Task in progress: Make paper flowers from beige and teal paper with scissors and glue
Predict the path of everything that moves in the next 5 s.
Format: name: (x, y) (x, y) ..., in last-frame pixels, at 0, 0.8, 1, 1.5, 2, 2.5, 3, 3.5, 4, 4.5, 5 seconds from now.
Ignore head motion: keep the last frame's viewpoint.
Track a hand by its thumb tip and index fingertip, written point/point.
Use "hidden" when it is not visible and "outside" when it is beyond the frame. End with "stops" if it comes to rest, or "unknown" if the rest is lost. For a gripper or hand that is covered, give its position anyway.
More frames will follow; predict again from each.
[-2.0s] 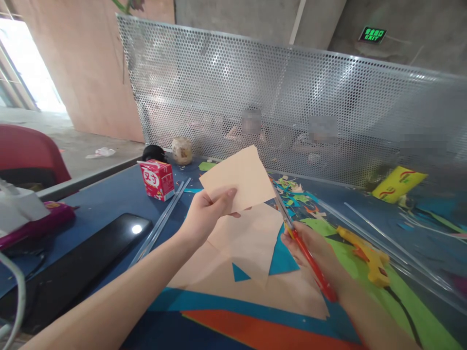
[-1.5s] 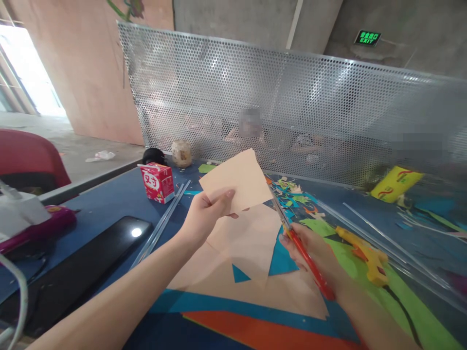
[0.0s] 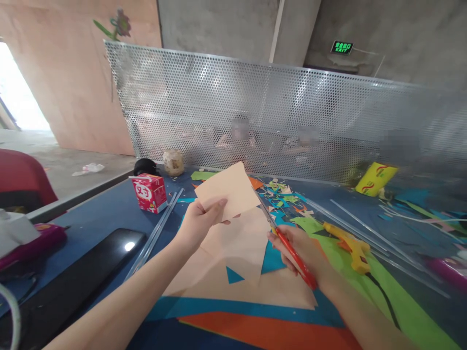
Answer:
red and yellow scissors: (282, 240) (283, 240) (283, 242) (285, 241) (285, 240) (285, 240) (285, 239) (286, 240) (286, 240) (288, 239) (289, 229)
beige paper piece: (229, 193) (235, 198) (235, 198) (238, 201) (239, 202) (241, 204) (244, 207) (247, 209) (249, 211) (250, 213) (243, 207)
left hand: (230, 200)/(232, 198) (233, 206)/(239, 211) (234, 207)/(239, 213) (236, 209)/(241, 213) (238, 211)/(242, 215) (242, 213)/(243, 216) (247, 214)/(247, 228) (250, 217)/(249, 230) (250, 220)/(250, 232) (250, 222)/(252, 234) (244, 215)/(245, 222)
right hand: (263, 232)/(279, 243) (261, 232)/(278, 242) (261, 232)/(279, 242) (263, 232)/(279, 242) (263, 231)/(278, 241) (265, 231)/(278, 241) (264, 230)/(277, 241) (263, 231)/(278, 241) (264, 233)/(279, 241) (266, 233)/(281, 239) (270, 224)/(288, 235)

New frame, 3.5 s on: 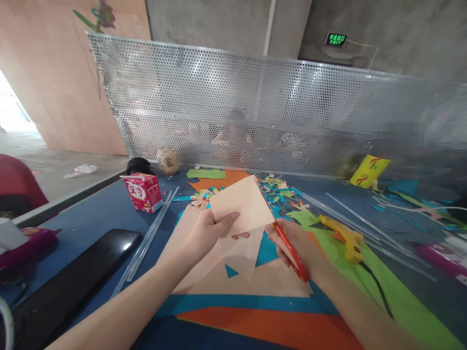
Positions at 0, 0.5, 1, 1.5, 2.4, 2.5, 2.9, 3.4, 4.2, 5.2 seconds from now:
red and yellow scissors: (282, 234) (282, 234) (283, 233) (285, 223) (304, 206) (299, 208) (291, 218) (298, 216) (284, 232) (282, 233)
beige paper piece: (242, 205) (244, 207) (245, 209) (238, 204) (235, 202) (238, 206) (246, 210) (248, 211) (227, 186) (229, 187)
left hand: (245, 212)/(245, 226) (245, 216)/(246, 227) (245, 217)/(248, 230) (239, 211)/(241, 218) (235, 209)/(238, 220) (239, 212)/(240, 223) (245, 217)/(244, 238) (245, 218)/(240, 239) (219, 195)/(227, 200) (220, 197)/(227, 199)
right hand: (259, 226)/(274, 236) (260, 229)/(275, 235) (261, 228)/(277, 234) (266, 219)/(283, 229) (290, 196)/(293, 209) (280, 204)/(284, 210) (265, 226)/(278, 221) (272, 220)/(282, 215) (267, 234)/(275, 233) (267, 234)/(279, 236)

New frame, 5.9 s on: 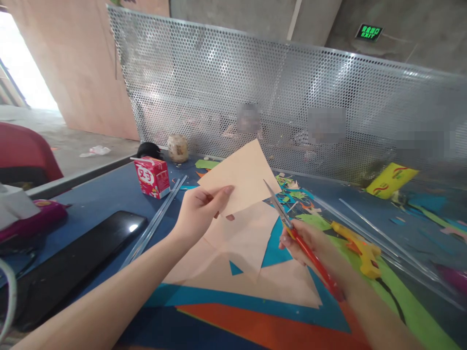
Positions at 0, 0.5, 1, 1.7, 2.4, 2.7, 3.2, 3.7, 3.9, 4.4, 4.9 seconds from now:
red and yellow scissors: hidden hidden (297, 236) (304, 244) (298, 244) (297, 239) stops
left hand: (230, 189)/(238, 196) (229, 189)/(237, 196) (231, 189)/(237, 195) (225, 190)/(235, 191) (228, 187)/(236, 189) (228, 188)/(236, 196) (228, 189)/(236, 196) (230, 189)/(236, 202) (230, 189)/(234, 205) (232, 191)/(238, 198) (234, 193)/(237, 209)

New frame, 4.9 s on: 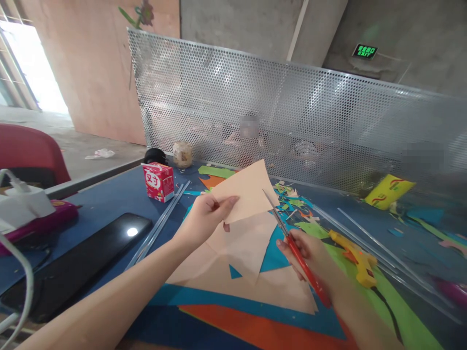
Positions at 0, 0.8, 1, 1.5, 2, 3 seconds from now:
beige paper piece: (244, 192) (246, 195) (247, 195) (248, 197) (249, 198) (251, 203)
left hand: (237, 198)/(238, 214) (238, 200)/(239, 216) (238, 201)/(233, 224) (239, 204)/(235, 224) (239, 206)/(236, 225) (239, 208)/(238, 223)

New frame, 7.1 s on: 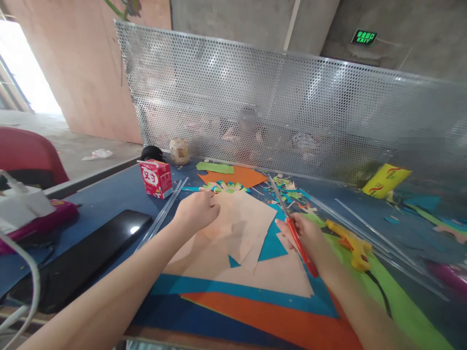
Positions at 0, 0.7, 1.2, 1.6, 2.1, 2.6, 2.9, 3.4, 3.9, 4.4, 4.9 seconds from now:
red and yellow scissors: (292, 227) (284, 235) (285, 236) (291, 231) (284, 237) (282, 244) stops
narrow beige paper strip: (252, 248) (249, 246) (260, 250) (264, 242) (245, 197) (250, 204) (252, 206) stops
left hand: (212, 204)/(211, 203) (241, 238)/(247, 238) (250, 226)/(248, 224) (262, 237)/(257, 237) (240, 198)/(239, 207) (246, 205)/(245, 213) (249, 209)/(248, 216) stops
right hand: (276, 221)/(290, 231) (271, 229)/(281, 233) (263, 241)/(267, 238) (266, 233)/(273, 233) (265, 236)/(273, 239) (262, 243)/(273, 246) (262, 243)/(273, 247) stops

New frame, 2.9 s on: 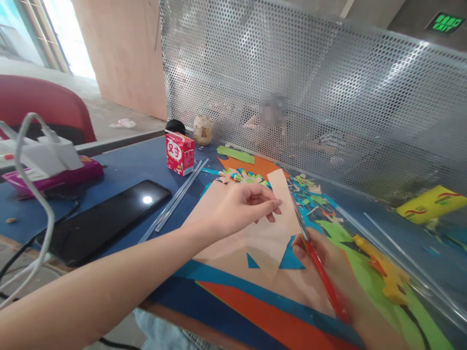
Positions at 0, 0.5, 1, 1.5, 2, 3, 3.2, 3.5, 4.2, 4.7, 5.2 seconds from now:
left hand: (283, 204)/(281, 213) (283, 203)/(281, 215) (283, 203)/(281, 214) (283, 203)/(281, 215) (283, 203)/(280, 215) (278, 197)/(275, 210) (277, 195)/(274, 208) (277, 197)/(275, 210) (278, 198)/(277, 212) (277, 194)/(274, 207) (277, 192)/(274, 205)

